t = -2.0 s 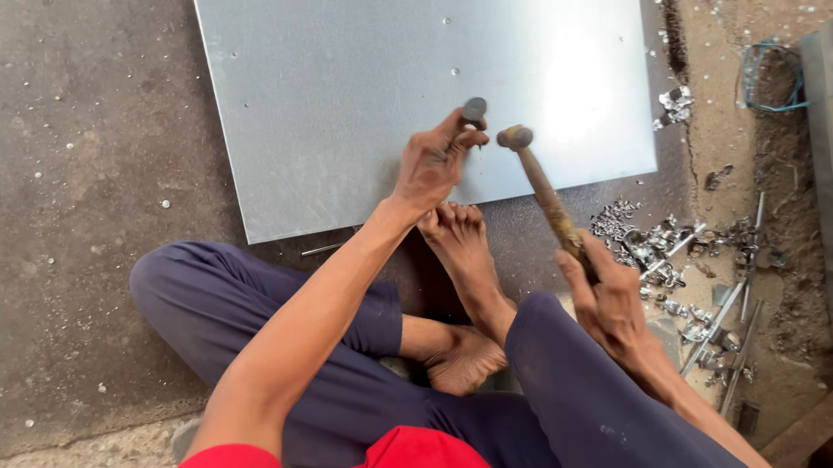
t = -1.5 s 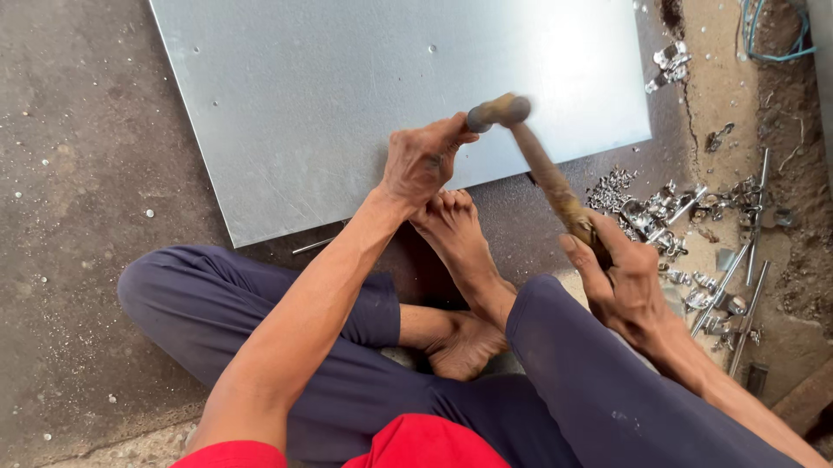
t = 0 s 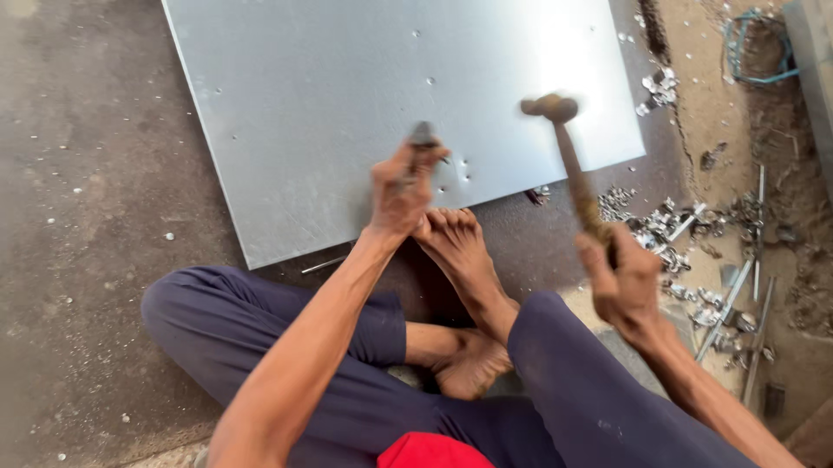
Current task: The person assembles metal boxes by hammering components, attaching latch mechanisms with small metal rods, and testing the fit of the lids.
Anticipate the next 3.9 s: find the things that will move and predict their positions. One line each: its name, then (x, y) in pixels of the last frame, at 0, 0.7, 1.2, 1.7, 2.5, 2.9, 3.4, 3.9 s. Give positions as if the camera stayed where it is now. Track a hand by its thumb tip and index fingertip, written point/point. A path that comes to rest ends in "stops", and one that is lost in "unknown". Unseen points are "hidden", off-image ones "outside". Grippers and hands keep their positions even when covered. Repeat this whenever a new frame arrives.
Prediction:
galvanized sheet-metal box lid: (410, 104) (410, 104) (410, 104) (410, 104) (410, 104) (410, 104) (410, 104) (402, 130)
wooden-handled ball-peen hammer: (577, 175) (578, 162) (490, 176) (618, 91) (547, 129) (513, 141) (580, 283) (572, 300)
round-headed steel punch: (423, 143) (261, 162) (399, 109) (418, 117) (436, 107) (442, 104) (437, 149) (432, 328)
left hand: (427, 151)/(435, 139) (270, 162)/(277, 152) (400, 112)/(402, 103) (416, 126)/(410, 112) (434, 111)/(431, 101) (442, 112)/(430, 111) (430, 133)/(430, 132) (372, 291)/(359, 265)
right hand: (585, 239)/(592, 251) (577, 222)/(587, 213) (505, 225)/(509, 196) (550, 193)/(556, 167) (543, 205)/(551, 187) (553, 197)/(556, 171) (602, 333)/(603, 313) (532, 232)/(529, 227)

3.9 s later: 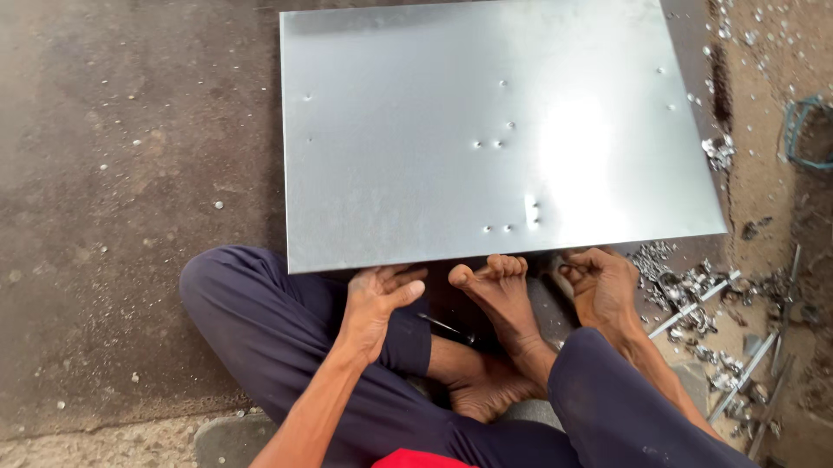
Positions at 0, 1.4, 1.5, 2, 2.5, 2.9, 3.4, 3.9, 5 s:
galvanized sheet-metal box lid: (488, 130) (483, 108) (483, 108) (483, 108) (483, 108) (483, 108) (483, 108) (483, 108) outside
chrome latch clasp: hidden (347, 270) (335, 272) (520, 257) (528, 237) (522, 246) (524, 252) (500, 174) hidden
left hand: (426, 282)/(411, 254) (344, 271)/(349, 243) (340, 275)/(339, 247) (512, 272)/(516, 259) (524, 262)/(526, 242) (519, 268)/(520, 249) (507, 273)/(512, 254) (490, 169)/(491, 165) (440, 251)/(441, 193)
right hand: (578, 251)/(573, 246) (675, 264)/(676, 262) (654, 275)/(662, 266) (669, 264)/(672, 256) (540, 257)/(540, 251) (533, 266)/(533, 261) (536, 258)/(534, 244) (518, 171)/(522, 163) (620, 138)/(646, 118)

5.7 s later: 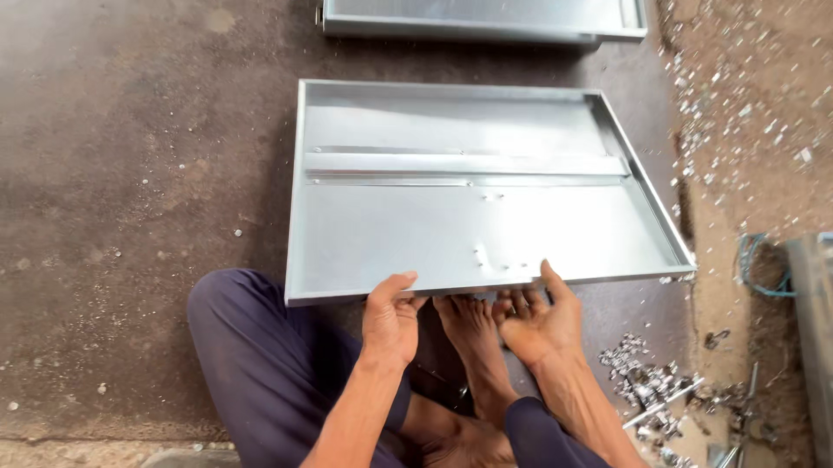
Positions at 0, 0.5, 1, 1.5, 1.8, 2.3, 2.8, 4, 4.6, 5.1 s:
galvanized sheet-metal box lid: (471, 182) (468, 152) (465, 112) (430, 169) (430, 175) (433, 178) (443, 177) (441, 174) stops
wooden-handled ball-peen hammer: (538, 337) (538, 337) (538, 337) (538, 337) (538, 337) (538, 337) (538, 337) (518, 283) (551, 258) (511, 287)
left hand: (410, 272)/(409, 272) (511, 235)/(510, 245) (487, 174)/(485, 182) (449, 266)/(448, 268) (450, 271)/(450, 272) (455, 265)/(456, 265) (458, 264)/(455, 263) (459, 267)/(454, 260) (456, 267)/(447, 257) (465, 269)/(459, 258)
right hand: (549, 263)/(525, 270) (546, 255)/(521, 241) (474, 220)/(496, 199) (546, 260)/(551, 272) (544, 266)/(551, 272) (549, 260)/(555, 265) (552, 259)/(559, 266) (543, 346)/(544, 348) (502, 316)/(510, 322) (544, 338)/(549, 351)

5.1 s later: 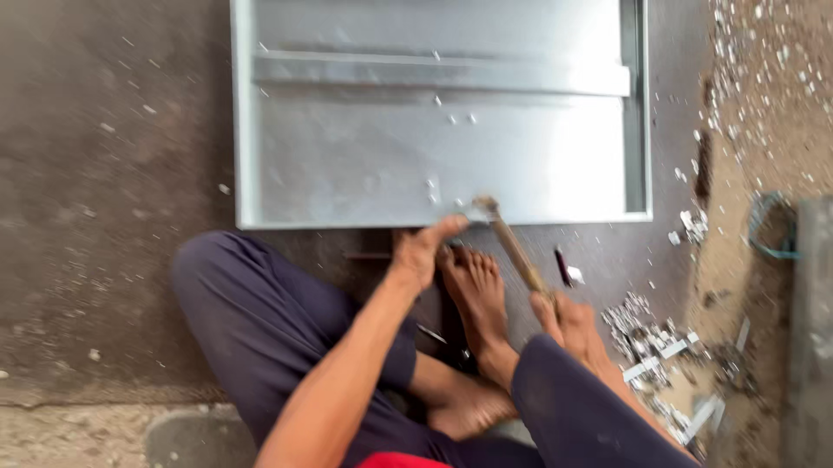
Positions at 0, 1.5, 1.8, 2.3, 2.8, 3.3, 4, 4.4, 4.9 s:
galvanized sheet-metal box lid: (442, 101) (498, 113) (487, 96) (483, 91) (492, 116) (504, 128) (528, 97) (558, 145) (558, 145)
wooden-handled ball-peen hammer: (518, 256) (676, 217) (652, 168) (649, 152) (544, 252) (541, 253) (572, 271) (648, 326) (648, 326)
small chrome latch catch plate: (574, 274) (574, 274) (574, 274) (574, 274) (574, 274) (574, 274) (574, 274) (574, 274) (586, 286)
left hand: (466, 224)/(459, 210) (503, 242)/(477, 262) (494, 215)/(470, 230) (496, 205)/(472, 223) (470, 220)/(454, 194) (469, 225)/(450, 195) (476, 214)/(449, 173) (589, 287)/(592, 275) (599, 298)/(601, 289)
right hand: (547, 304)/(550, 315) (586, 254)/(596, 259) (581, 216)/(592, 221) (581, 201)/(591, 206) (543, 311)/(536, 314) (540, 293)/(541, 317) (551, 310)/(551, 318) (621, 332)/(624, 325) (658, 301)/(660, 297)

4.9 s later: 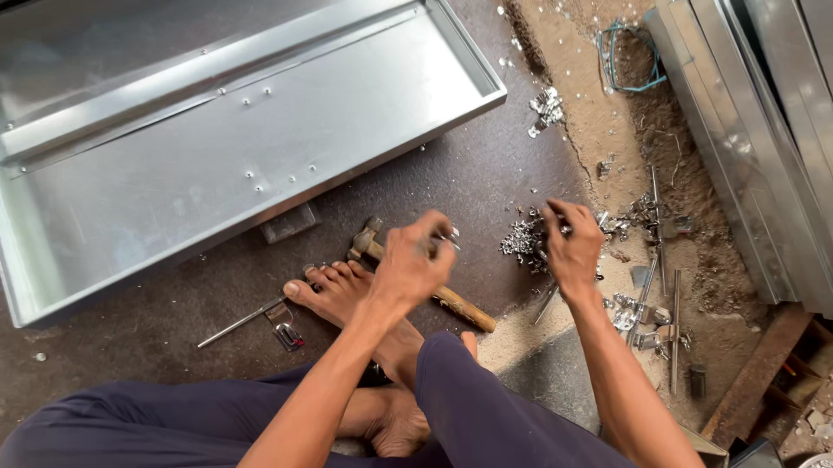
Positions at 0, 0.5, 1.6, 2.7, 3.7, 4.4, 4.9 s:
galvanized sheet-metal box lid: (228, 124) (228, 124) (228, 124) (213, 115) outside outside (200, 130)
small chrome latch catch plate: (450, 238) hidden (416, 237) (373, 226) outside hidden hidden
left hand: (449, 248)/(450, 236) (424, 378)/(441, 341) (410, 258)/(409, 245) (266, 206)/(276, 192) outside (153, 2)/outside (326, 286)/(313, 269)
right hand: (542, 212)/(544, 208) (511, 215)/(515, 202) (424, 254)/(425, 246) (383, 232)/(380, 211) outside (204, 50)/outside (337, 200)/(341, 200)

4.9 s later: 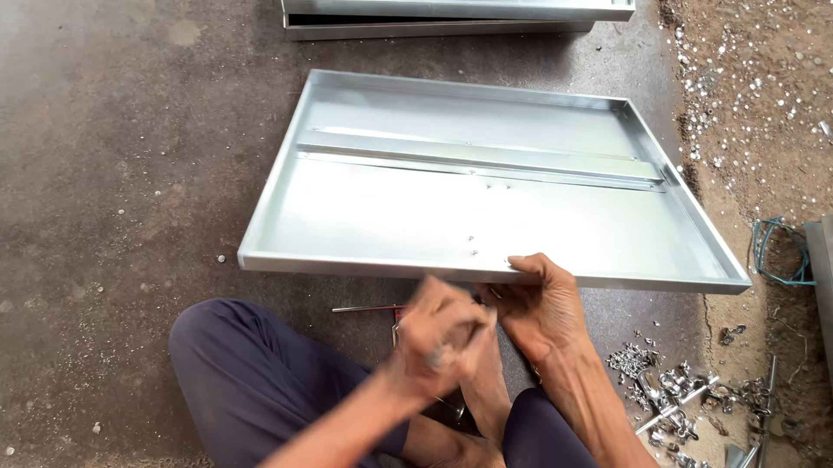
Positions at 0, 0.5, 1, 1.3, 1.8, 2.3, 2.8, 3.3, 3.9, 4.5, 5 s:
galvanized sheet-metal box lid: (482, 182) (476, 155) (467, 194) (464, 202) (465, 206) (472, 214) (473, 217) (479, 208) (498, 178) (477, 187) (485, 202)
wooden-handled ball-peen hammer: (520, 331) (520, 331) (520, 331) (520, 331) (547, 382) (507, 313) (686, 416) (534, 345) (589, 368) stops
left hand: (491, 318)/(482, 301) (453, 230)/(455, 226) (456, 304)/(457, 304) (457, 313)/(465, 306) (449, 317)/(450, 312) (453, 323)/(455, 317) (453, 321)/(454, 317) (453, 313)/(456, 311) (465, 232)/(476, 232) (455, 272)/(454, 281) (349, 226)/(308, 219)
right hand: (519, 260)/(518, 260) (510, 231)/(507, 231) (543, 300)/(565, 291) (545, 309)/(559, 307) (593, 450)/(603, 440) (542, 377)/(547, 393) (538, 376)/(545, 393) (548, 400)/(556, 412) (439, 270)/(455, 244) (482, 289)/(490, 268) (576, 372)/(599, 342)

